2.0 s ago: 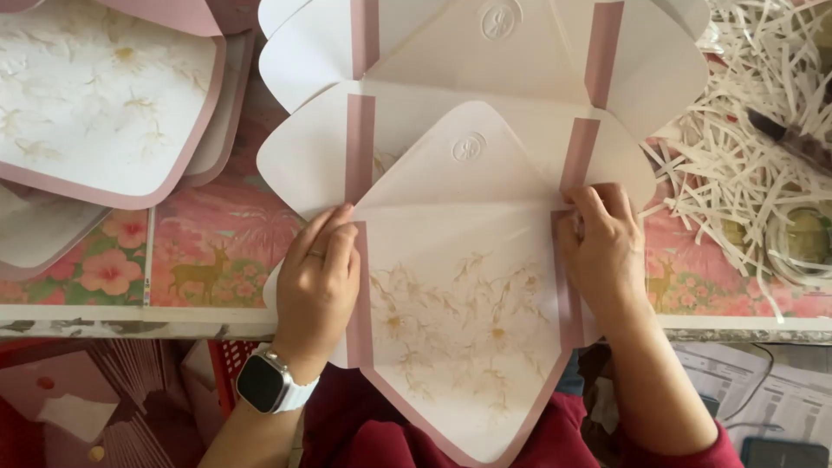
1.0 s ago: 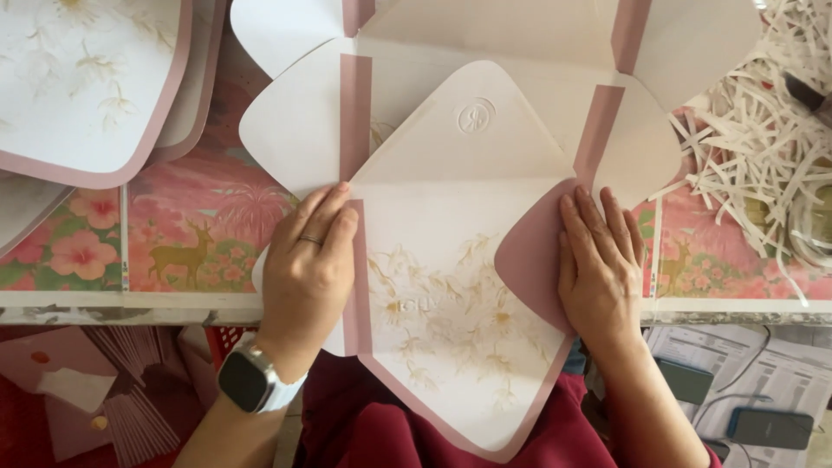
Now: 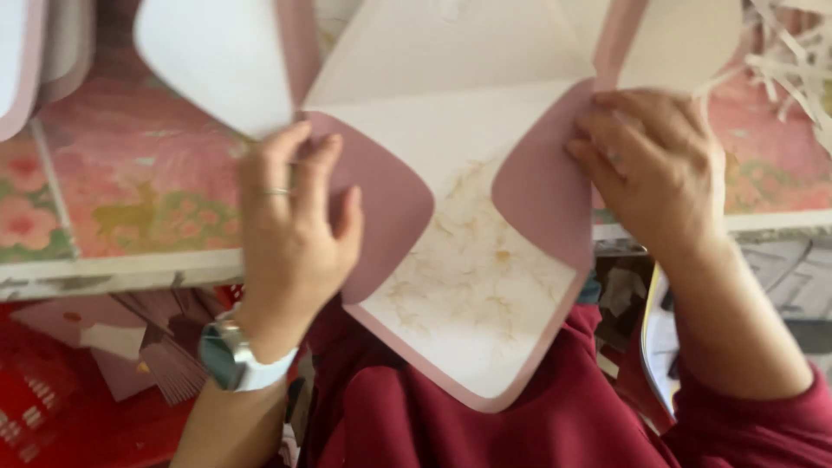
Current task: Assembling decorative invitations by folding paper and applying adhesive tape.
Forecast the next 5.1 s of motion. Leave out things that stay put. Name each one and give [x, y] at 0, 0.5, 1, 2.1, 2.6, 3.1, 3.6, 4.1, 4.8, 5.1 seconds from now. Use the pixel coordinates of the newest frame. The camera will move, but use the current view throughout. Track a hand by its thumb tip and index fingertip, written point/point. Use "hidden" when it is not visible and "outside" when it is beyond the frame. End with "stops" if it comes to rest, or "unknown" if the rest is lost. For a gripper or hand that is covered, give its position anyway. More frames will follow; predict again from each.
pink floral-lined envelope: [462, 195] [465, 209] [465, 217] outside stops
pink floral-lined envelope: [318, 32] [318, 32] [318, 32] [470, 145] [463, 193] [459, 197] [462, 194] [448, 204] [460, 190] [455, 196]
left hand: [354, 178]/[332, 135] [373, 172]/[401, 104] [437, 232]/[458, 203] [287, 167]/[263, 116] [314, 169]/[318, 130] [316, 158]/[319, 141] [317, 160]/[327, 151] [196, 259]/[242, 194] [352, 166]/[320, 129] [339, 152]/[334, 92]
right hand: [574, 132]/[589, 119] [573, 140]/[554, 97] [527, 223]/[487, 199] [553, 277]/[532, 256] [602, 103]/[604, 67] [605, 113]/[598, 88] [587, 166]/[595, 107] [569, 162]/[570, 111] [569, 157]/[581, 102] [563, 152]/[588, 50]

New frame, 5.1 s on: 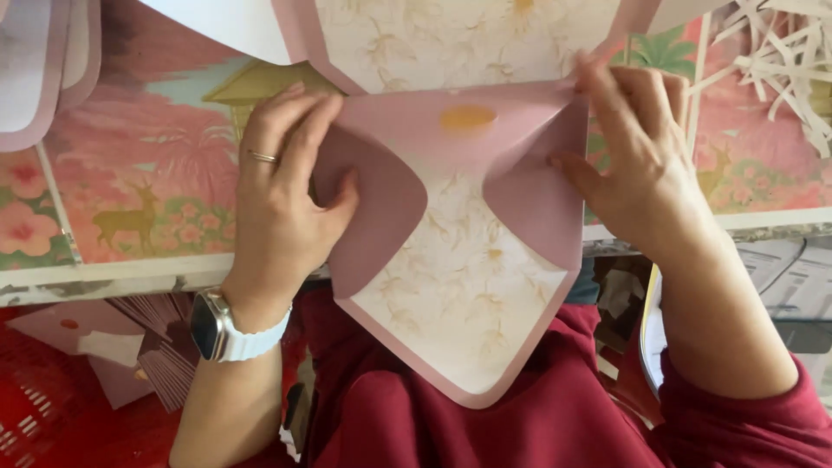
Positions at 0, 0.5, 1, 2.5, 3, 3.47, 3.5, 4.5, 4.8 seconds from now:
pink floral-lined envelope: [455, 202] [455, 219] [456, 211] outside stops
pink floral-lined envelope: [462, 32] [462, 32] [462, 32] [462, 32] [462, 32] [462, 32] [462, 32] outside [466, 148]
left hand: [341, 159]/[338, 100] [372, 179]/[386, 125] [353, 267]/[328, 209] [298, 184]/[310, 179] [311, 188]/[317, 187] [307, 187]/[313, 187] [302, 187]/[309, 186] [485, 362]/[501, 352] [463, 452]/[496, 434]
right hand: [561, 158]/[584, 59] [525, 220]/[497, 188] [540, 223]/[545, 195] unknown

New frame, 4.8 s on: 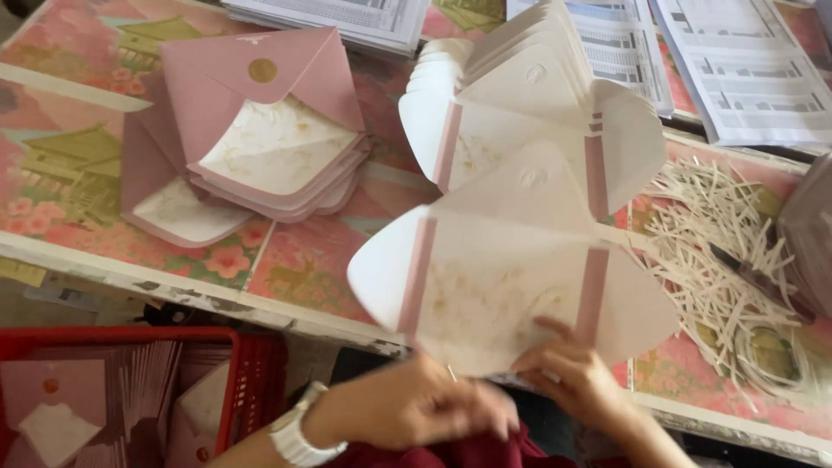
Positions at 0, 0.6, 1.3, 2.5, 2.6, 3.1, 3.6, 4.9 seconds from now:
pink floral-lined envelope: [504, 279] [498, 320] [499, 297] [483, 305] [483, 304] [482, 295] [459, 301] [310, 130]
pink floral-lined envelope: [520, 137] [520, 137] [520, 137] [520, 137] [520, 137] [520, 137] [520, 137] [463, 323]
left hand: [489, 422]/[507, 434] [400, 279]/[413, 271] [407, 278]/[413, 277] [418, 285]/[430, 239] [417, 280]/[435, 256] [429, 295]/[455, 268] [402, 304]/[395, 259] [404, 278]/[421, 239]
right hand: [520, 377]/[521, 371] [571, 299]/[573, 284] [648, 322]/[636, 314] [556, 326]/[576, 268] [554, 322]/[563, 271] [552, 321]/[547, 277] [542, 351]/[531, 334] [515, 423]/[499, 420]

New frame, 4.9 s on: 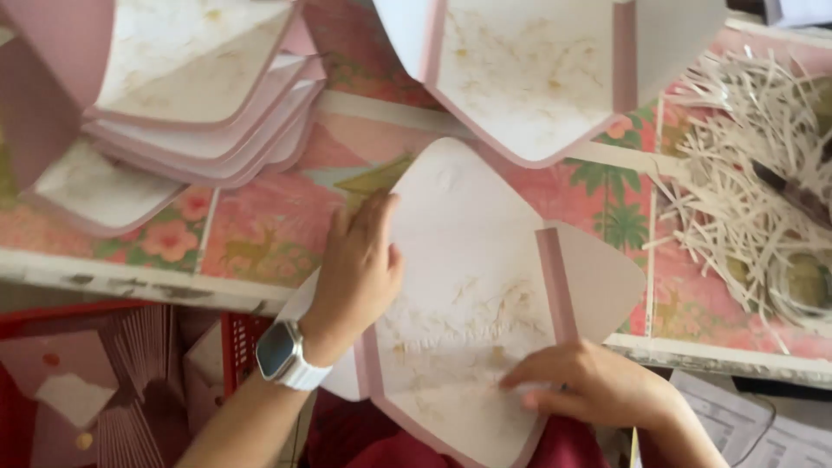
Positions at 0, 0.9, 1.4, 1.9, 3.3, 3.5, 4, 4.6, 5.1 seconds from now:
pink floral-lined envelope: [455, 312] [456, 308] [456, 296] [455, 289] [454, 287] [441, 281] [161, 74] stops
pink floral-lined envelope: [526, 52] [526, 52] [526, 52] [526, 52] [526, 52] [526, 52] [518, 46] [470, 292] [471, 279]
left hand: [383, 244]/[397, 196] [345, 258]/[350, 258] [345, 234]/[344, 224] [381, 282]/[369, 237] [366, 308]/[340, 261] [336, 305]/[335, 275] [61, 68]/[14, 4] [377, 252]/[388, 224] [370, 233]/[378, 232]
right hand: [522, 399]/[503, 389] [559, 258]/[545, 241] [544, 281]/[542, 249] [543, 279]/[538, 261] [514, 334]/[503, 326] [557, 308]/[560, 282] [552, 156]/[553, 153] [560, 267]/[554, 245] [573, 248]/[564, 238]

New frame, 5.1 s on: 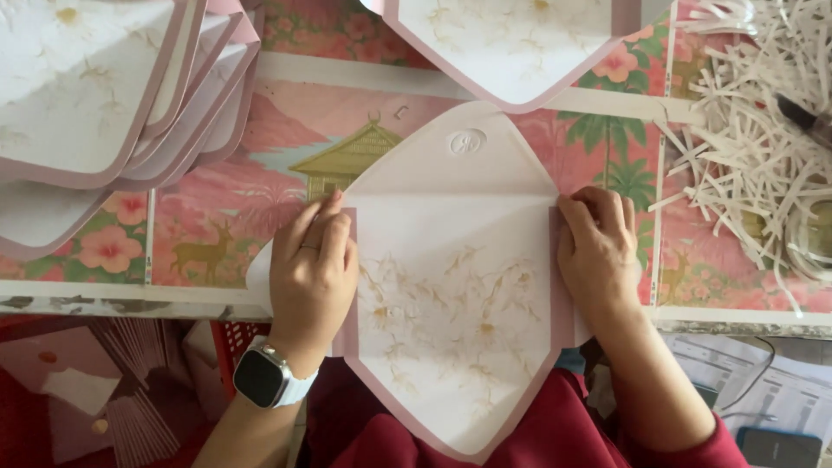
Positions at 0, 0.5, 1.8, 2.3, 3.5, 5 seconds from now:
pink floral-lined envelope: [455, 273] [456, 272] [453, 274] [455, 276] [93, 91] [93, 91]
pink floral-lined envelope: [507, 29] [507, 29] [507, 29] [507, 29] [456, 82] [447, 265]
left hand: [339, 223]/[347, 222] [342, 230]/[348, 216] [372, 242]/[401, 191] [409, 282]/[432, 270] [242, 200]/[266, 132] [343, 225]/[346, 218]
right hand: [571, 217]/[561, 207] [555, 248]/[553, 215] [543, 238]/[530, 198] [523, 284]/[489, 260] [573, 200]/[570, 196] [635, 244]/[636, 223]

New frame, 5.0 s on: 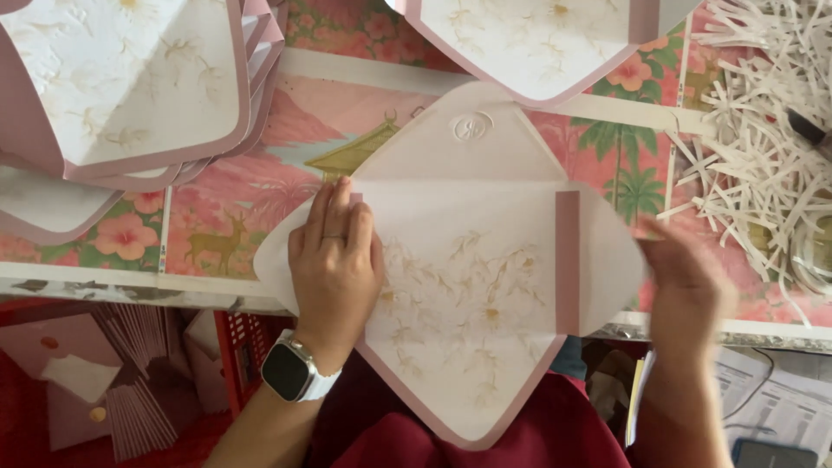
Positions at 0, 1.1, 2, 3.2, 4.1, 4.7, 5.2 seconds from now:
pink floral-lined envelope: [465, 260] [460, 262] [460, 271] outside [88, 37] stops
pink floral-lined envelope: [526, 29] [526, 29] [526, 29] [526, 29] [526, 29] outside [532, 185]
left hand: [359, 218]/[363, 212] [374, 231]/[373, 163] [427, 306]/[461, 294] outside outside [521, 111]/[544, 92] [374, 287]/[435, 286]
right hand: [647, 247]/[649, 227] [551, 242]/[568, 163] [511, 294]/[489, 267] [531, 268]/[525, 260] [531, 273]/[521, 266] [536, 277]/[525, 262] outside

